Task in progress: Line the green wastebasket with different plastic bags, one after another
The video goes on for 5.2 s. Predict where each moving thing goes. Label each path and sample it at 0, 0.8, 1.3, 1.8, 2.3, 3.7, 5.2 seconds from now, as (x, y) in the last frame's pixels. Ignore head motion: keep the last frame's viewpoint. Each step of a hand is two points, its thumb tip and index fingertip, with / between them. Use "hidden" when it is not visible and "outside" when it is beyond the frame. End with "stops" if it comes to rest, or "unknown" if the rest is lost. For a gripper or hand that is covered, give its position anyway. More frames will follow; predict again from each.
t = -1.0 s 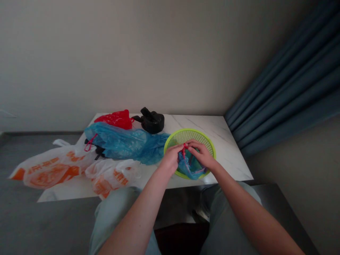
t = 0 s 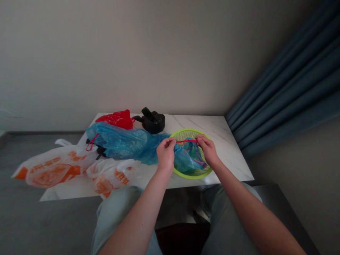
blue plastic bag with red drawstring: (189, 157) (188, 152) (191, 151) (189, 151) (192, 151) (202, 151) (160, 154)
left hand: (175, 140)/(174, 140) (170, 137)/(166, 137) (175, 138)/(173, 136) unknown
right hand: (198, 138)/(199, 147) (211, 132)/(210, 139) (219, 132)/(209, 129) (224, 134)/(219, 130) (225, 133)/(221, 129) (227, 139)/(223, 139) (221, 141)/(219, 142)

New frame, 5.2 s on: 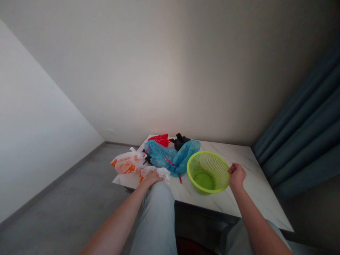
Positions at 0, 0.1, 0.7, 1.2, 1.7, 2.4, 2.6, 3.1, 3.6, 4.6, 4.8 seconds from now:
white plastic bag with orange print: hidden (157, 174) (180, 186) (199, 254) outside (211, 229) (216, 228) (224, 186) (210, 175) (205, 176) (208, 174)
right hand: (234, 164)/(233, 165) (235, 164)/(233, 165) (199, 210)/(204, 188) outside/(204, 236) outside (290, 248)/(287, 233) outside (290, 215)/outside (244, 188)/(246, 171) (215, 176)/(212, 173) (215, 168)/(221, 165)

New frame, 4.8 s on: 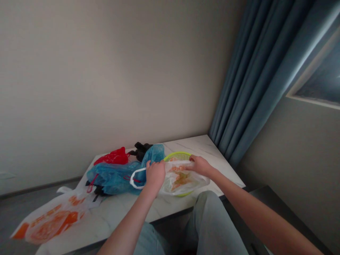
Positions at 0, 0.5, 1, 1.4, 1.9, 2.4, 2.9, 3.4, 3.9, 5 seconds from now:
white plastic bag with orange print: (180, 178) (179, 168) (179, 168) (179, 169) (179, 168) (180, 172) (182, 175) stops
left hand: (161, 165)/(163, 167) (165, 155)/(163, 157) (169, 157)/(168, 162) unknown
right hand: (185, 167)/(189, 162) (188, 154)/(191, 156) (189, 153)/(188, 157) (192, 156)/(192, 156) (200, 172)/(197, 163) (203, 182)/(203, 183) (205, 194)/(201, 190) (199, 197)/(195, 196) (199, 192)/(196, 192) (213, 183)/(212, 186)

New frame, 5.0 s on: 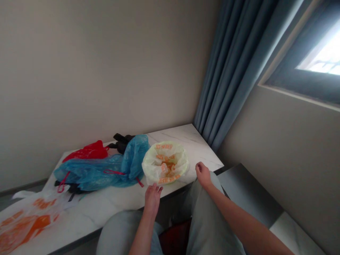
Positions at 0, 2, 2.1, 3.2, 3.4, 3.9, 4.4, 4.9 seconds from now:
white plastic bag with orange print: (166, 163) (169, 156) (169, 156) (170, 153) stops
green plastic wastebasket: (166, 165) (169, 158) (169, 157) (170, 154) stops
left hand: (156, 183)/(154, 188) (149, 156)/(150, 158) (150, 155)/(150, 156) (152, 151)/(149, 156) (152, 150)/(148, 155) (153, 148)/(153, 149) (151, 156)/(151, 155) (151, 152)/(153, 151)
right hand: (196, 167)/(196, 169) (182, 141)/(180, 143) unknown

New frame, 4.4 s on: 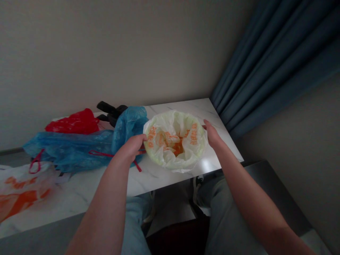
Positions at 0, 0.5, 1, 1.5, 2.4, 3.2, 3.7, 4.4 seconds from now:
white plastic bag with orange print: (175, 140) (178, 137) (179, 136) (178, 137) (179, 140) (171, 149) (174, 148) (176, 155)
green plastic wastebasket: (175, 142) (178, 139) (179, 139) (178, 140) (179, 143) (171, 151) (175, 150) (177, 157)
left hand: (149, 140)/(150, 139) (150, 134)/(152, 133) (152, 132)/(155, 130) (150, 129)/(149, 130) (155, 127)/(156, 126) (148, 135)/(150, 139) (153, 132)/(153, 134) (157, 146)/(156, 145)
right hand: (204, 118)/(199, 125) (199, 116)/(192, 123) (200, 118)/(196, 122) (203, 120)/(202, 123) (205, 126)/(203, 127) (207, 123)/(205, 130) (197, 115)/(193, 122) (190, 125)/(194, 128)

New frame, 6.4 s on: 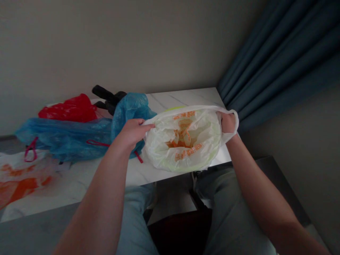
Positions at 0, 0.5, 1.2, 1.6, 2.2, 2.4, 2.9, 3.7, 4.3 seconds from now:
white plastic bag with orange print: (184, 139) (185, 135) (186, 140) (184, 143) (182, 132) (184, 133) (168, 138) (182, 143) (179, 147)
green plastic wastebasket: (184, 140) (185, 150) stops
left hand: (157, 126)/(153, 126) (153, 115)/(152, 116) (165, 146)/(147, 131) (144, 133)/(144, 141) (108, 127)/(106, 117) (132, 135)/(109, 109) (136, 140)/(87, 119) (179, 139)/(186, 125) (174, 134)/(174, 125)

